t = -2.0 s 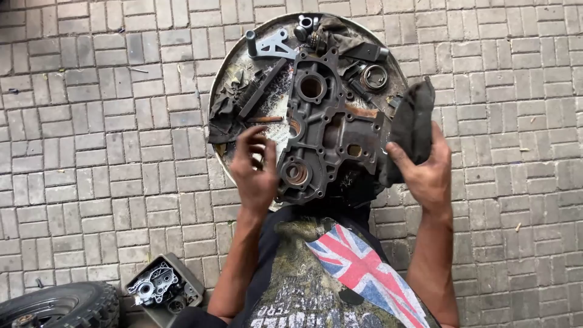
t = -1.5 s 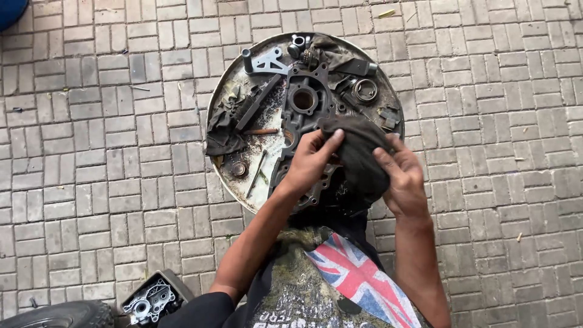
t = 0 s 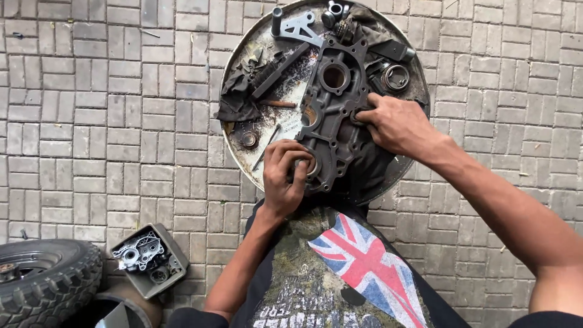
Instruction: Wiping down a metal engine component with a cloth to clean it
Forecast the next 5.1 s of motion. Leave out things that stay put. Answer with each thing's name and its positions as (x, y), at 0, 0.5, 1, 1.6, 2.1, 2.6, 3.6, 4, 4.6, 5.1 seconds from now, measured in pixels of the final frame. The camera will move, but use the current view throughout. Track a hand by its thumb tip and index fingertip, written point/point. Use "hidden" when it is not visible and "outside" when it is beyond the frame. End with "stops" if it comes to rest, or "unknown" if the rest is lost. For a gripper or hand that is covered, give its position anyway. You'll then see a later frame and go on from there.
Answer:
dark cleaning cloth: (369, 155) (369, 156) (368, 158) (388, 169) (404, 183) (404, 189) (353, 191) (355, 187) (352, 181) (366, 172)
dark metal engine cover: (331, 118) (330, 118) (330, 118) (343, 120) (343, 120) (343, 120) (337, 119) (337, 117) (340, 120) (334, 119)
left hand: (303, 159)/(310, 159) (297, 158)/(305, 159) (296, 157)/(303, 161) (352, 160)/(361, 132) (382, 185)/(382, 178) (370, 172)/(373, 169) (312, 165)/(305, 140) (309, 164)/(306, 142) (307, 162)/(306, 145) (304, 160)/(304, 146)
right hand: (371, 128)/(366, 127) (367, 130)/(363, 131) (366, 128)/(362, 130) (423, 156)/(382, 149) (439, 162)/(399, 155) (439, 188)/(436, 169) (344, 164)/(353, 146) (336, 144)/(354, 132) (340, 156)/(344, 139) (366, 139)/(363, 127)

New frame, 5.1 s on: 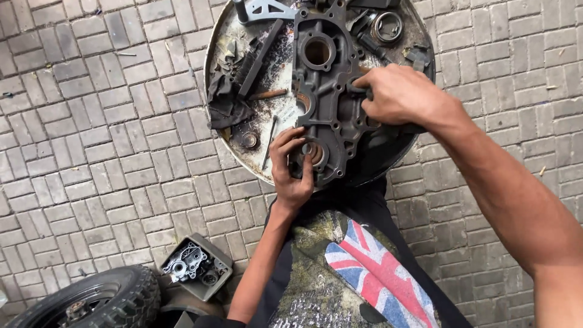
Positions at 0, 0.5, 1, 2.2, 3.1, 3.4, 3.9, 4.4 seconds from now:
dark cleaning cloth: (378, 146) (370, 152) (378, 154) (411, 207) (429, 208) (434, 219) (446, 167) (415, 162)
left hand: (309, 153)/(304, 139) (310, 152)/(304, 143) (309, 153)/(304, 141) (385, 182)/(386, 185) (390, 195)/(383, 199) (373, 214)/(364, 212) (427, 199)/(421, 192) (399, 208)/(398, 192)
right hand: (370, 111)/(363, 98) (342, 144)/(335, 121) (370, 137)/(360, 119) (431, 216)/(412, 195) (471, 214)/(467, 197) (515, 185)/(501, 176) (446, 161)/(452, 120) (366, 126)/(348, 123)

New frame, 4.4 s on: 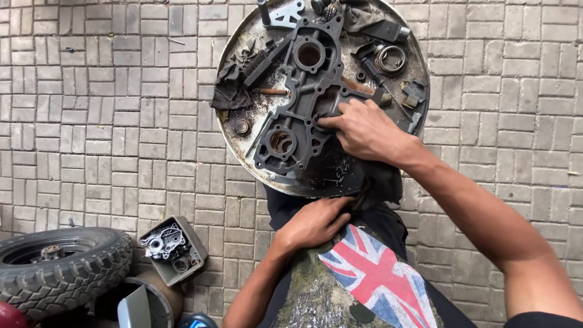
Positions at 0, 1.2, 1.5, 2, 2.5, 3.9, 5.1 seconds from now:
dark cleaning cloth: (375, 178) (360, 137) (361, 134) (339, 110) (349, 126) (419, 176) (396, 171)
left hand: (346, 214)/(352, 202) (273, 141)/(266, 121) (274, 141)/(268, 121) (281, 142)/(271, 117) (279, 146)/(268, 119) (396, 169)/(388, 182) (346, 206)/(349, 197)
right hand: (337, 132)/(323, 127) (335, 116)/(331, 110) (341, 115)/(334, 107) (330, 128)/(330, 118) (338, 113)/(338, 106) (445, 197)/(441, 184) (344, 175)/(337, 148)

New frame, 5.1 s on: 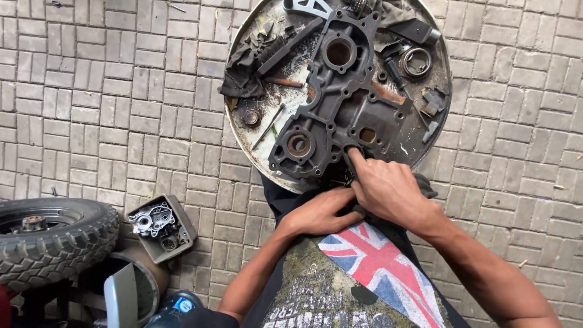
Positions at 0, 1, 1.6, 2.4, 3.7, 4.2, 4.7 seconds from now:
dark cleaning cloth: (414, 185) (387, 172) (392, 124) (387, 143) (336, 184) (311, 169) (312, 173)
left hand: (359, 216)/(361, 205) (312, 218)/(326, 188) (273, 181)/(285, 165) (278, 129)/(285, 104) (298, 113)/(307, 107) (299, 114)/(311, 108) (294, 113)/(305, 109)
right hand: (360, 184)/(354, 154) (360, 143)/(353, 140) (373, 121)/(363, 115) (339, 145)/(348, 130) (329, 139)/(337, 119) (314, 124)/(303, 118) (313, 133)/(329, 126)

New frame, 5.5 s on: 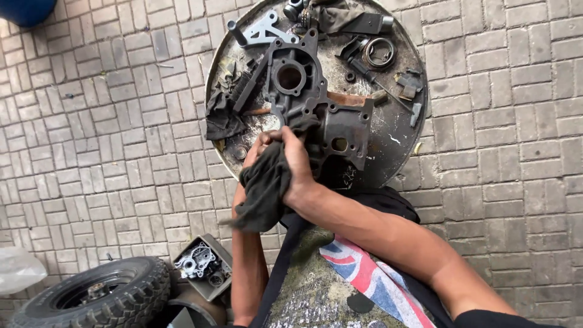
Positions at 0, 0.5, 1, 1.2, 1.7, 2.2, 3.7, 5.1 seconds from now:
dark cleaning cloth: (266, 182) (277, 189) (341, 200) (357, 196) (355, 212) (356, 203) (438, 120) (319, 176)
left hand: (271, 141)/(282, 135) (271, 146)/(279, 134) (269, 148)/(280, 136) (250, 145)/(248, 125) (340, 187)/(341, 174) (317, 162)/(320, 160) (284, 66)/(270, 62) (283, 67)/(270, 61)
right hand: (270, 130)/(269, 140) (278, 135)/(279, 143) (333, 160)/(343, 177) (368, 150)/(376, 188) (377, 183)/(336, 185) (383, 189)/(367, 171) (500, 75)/(470, 88) (299, 163)/(306, 127)

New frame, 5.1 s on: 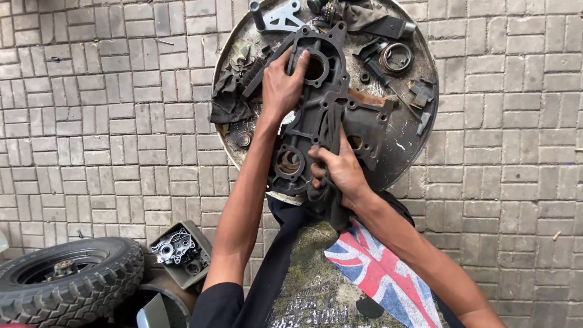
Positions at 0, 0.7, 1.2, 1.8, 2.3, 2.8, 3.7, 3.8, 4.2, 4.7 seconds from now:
dark cleaning cloth: (330, 169) (363, 177) (361, 177) (387, 210) (384, 124) (352, 112) (354, 103) (352, 105) (352, 106) (388, 90)
left hand: (308, 52)/(290, 45) (313, 54)/(303, 49) (358, 143)/(359, 134) (354, 156)/(358, 165) (381, 187)/(377, 158) (317, 201)/(328, 198) (282, 164)/(265, 145) (280, 162)/(266, 144) (281, 161)/(270, 145) (277, 163)/(269, 149)
right hand: (312, 153)/(322, 117) (386, 129)/(356, 123) (383, 141)/(353, 134) (416, 238)/(420, 225) (375, 135)/(372, 124) (357, 111)/(357, 105) (349, 108)/(340, 101) (349, 111)/(361, 114) (358, 115)/(362, 114) (379, 85)/(372, 89)

